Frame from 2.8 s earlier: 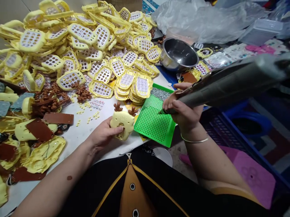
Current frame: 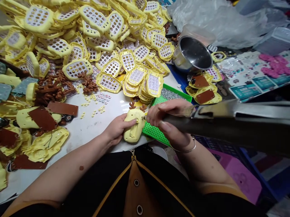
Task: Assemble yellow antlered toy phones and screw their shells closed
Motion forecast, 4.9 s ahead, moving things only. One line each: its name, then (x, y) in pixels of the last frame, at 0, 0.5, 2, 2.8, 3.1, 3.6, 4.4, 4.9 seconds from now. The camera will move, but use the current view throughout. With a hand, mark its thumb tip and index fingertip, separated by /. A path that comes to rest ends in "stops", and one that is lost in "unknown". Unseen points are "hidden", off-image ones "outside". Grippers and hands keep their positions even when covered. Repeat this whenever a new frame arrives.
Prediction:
yellow toy phone with brown antlers: (134, 125) (133, 119) (131, 116) (128, 118) (124, 127) (131, 135) stops
gray electric screwdriver: (222, 122) (227, 98) (216, 124) (208, 132) (224, 130) (230, 145) (227, 161) (230, 159)
left hand: (139, 121)/(139, 116) (137, 114)/(137, 110) (130, 110)/(130, 105) (130, 112)/(129, 109) (130, 127)/(127, 108) (140, 136)/(138, 136) (136, 136)/(136, 120) (136, 133)/(136, 121)
right hand: (159, 128)/(160, 114) (184, 101)/(190, 91) (179, 128)/(185, 113) (166, 134)/(169, 120) (185, 134)/(194, 118) (195, 150)/(201, 135) (173, 158)/(184, 145) (171, 157)/(181, 142)

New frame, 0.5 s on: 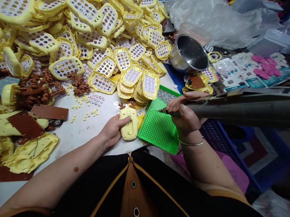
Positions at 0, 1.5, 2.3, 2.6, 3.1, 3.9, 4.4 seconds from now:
yellow toy phone with brown antlers: (128, 123) (126, 120) (123, 122) (118, 132) (125, 141) stops
gray electric screwdriver: (229, 107) (219, 141) (210, 153) hidden hidden hidden hidden
left hand: (132, 118)/(133, 113) (125, 113)/(125, 107) (125, 116)/(124, 112) (125, 133)/(122, 111) (134, 143)/(133, 143) (131, 142)/(131, 124) (130, 140)/(131, 126)
right hand: (182, 107)/(188, 96) (177, 141)/(183, 125) (162, 147)/(165, 133) (184, 152)/(195, 137) unknown

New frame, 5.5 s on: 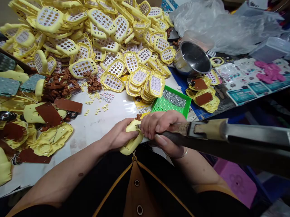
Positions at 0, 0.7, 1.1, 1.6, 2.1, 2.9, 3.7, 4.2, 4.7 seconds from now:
yellow toy phone with brown antlers: (132, 137) (132, 118) (132, 116) (133, 114) (132, 115) (131, 115) stops
gray electric screwdriver: (220, 139) (236, 101) (221, 93) (226, 106) (209, 130) (224, 116) (217, 90) (199, 146) (186, 147)
left hand: (141, 132)/(140, 126) (135, 116)/(134, 109) (134, 112)/(133, 107) (134, 110)/(132, 106) (134, 111)/(133, 106) (132, 111)/(130, 107) (131, 111)/(129, 106) (131, 111)/(128, 107) (130, 111)/(128, 108)
right hand: (154, 139)/(163, 137) (184, 101)/(189, 92) (176, 98)/(178, 90) (190, 107)/(195, 97) (163, 133)/(167, 121) (187, 117)/(193, 103) (175, 97)/(178, 90) (157, 143)/(160, 132) (137, 139)/(142, 139)

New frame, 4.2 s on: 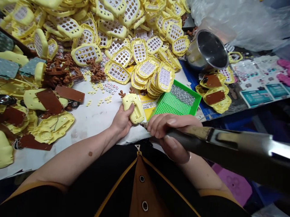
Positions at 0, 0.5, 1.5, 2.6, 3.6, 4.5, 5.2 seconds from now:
yellow toy phone with brown antlers: (134, 108) (133, 109) (123, 119) outside hidden hidden hidden
gray electric screwdriver: (222, 148) (201, 148) hidden hidden hidden hidden (229, 191)
yellow phone back shell: (54, 127) (54, 127) (54, 127) (54, 127) outside outside outside
brown and green circuit board with wired speaker: (49, 101) (49, 101) (49, 101) (49, 101) (57, 114) (53, 126) (73, 149)
yellow phone back shell: (36, 99) (36, 99) (36, 99) (36, 99) (36, 99) (44, 106) (39, 110)
left hand: (135, 104)/(132, 100) (134, 104)/(132, 100) (123, 118)/(124, 111) outside outside unknown
right hand: (165, 139)/(172, 128) (142, 133)/(148, 134) (205, 127)/(215, 112) (72, 165)/(66, 152) (63, 122)/(64, 110) (57, 128)/(65, 102) (52, 160)/(57, 149)

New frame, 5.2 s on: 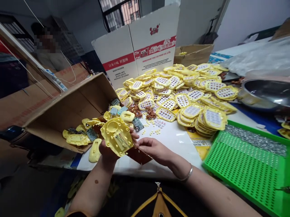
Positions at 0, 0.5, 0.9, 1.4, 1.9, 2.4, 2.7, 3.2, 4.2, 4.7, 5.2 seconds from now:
yellow phone back shell: (117, 136) (123, 148) (134, 152) (145, 156) (145, 153) (146, 155) (147, 155) (148, 157) (136, 147) (144, 161) (146, 162)
brown and green circuit board with wired speaker: (139, 155) (150, 156) (156, 199) (165, 177) (163, 175) (161, 174) (162, 171) (160, 169) (153, 157) (157, 148) (158, 143)
left hand: (104, 141)/(129, 129) (114, 164)/(134, 141) unknown
right hand: (139, 149)/(136, 148) (158, 153)/(154, 147) (153, 168)/(140, 165) (149, 147)/(145, 142) (153, 147)/(147, 144) (159, 146)/(149, 142) (155, 146)/(152, 143) (155, 147)/(150, 145) (152, 163)/(149, 142) (157, 151)/(154, 149) (155, 139)/(155, 134)

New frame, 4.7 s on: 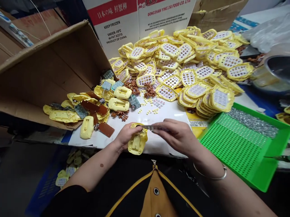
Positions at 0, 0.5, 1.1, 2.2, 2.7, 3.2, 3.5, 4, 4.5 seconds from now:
yellow phone back shell: (138, 139) (139, 139) (141, 137) (143, 132) (142, 135) (142, 135) (140, 133) (141, 134) (142, 132)
brown and green circuit board with wired speaker: (153, 128) (155, 122) (151, 121) (144, 138) (146, 135) (143, 135) (141, 133) (142, 135) (143, 132)
left hand: (144, 125)/(144, 127) (149, 132)/(146, 128) (146, 128)/(147, 125) (145, 129)/(143, 121) (143, 127)/(144, 124) (140, 130)/(143, 124) (141, 128)/(141, 125) (143, 132)/(143, 124) (147, 131)/(145, 123)
right hand: (155, 131)/(152, 129) (153, 118)/(153, 113) (157, 122)/(154, 118) (151, 144)/(146, 142) (151, 140)/(147, 139) (149, 139)/(145, 138) (141, 151)/(141, 137) (139, 145)/(139, 126) (148, 133)/(146, 118)

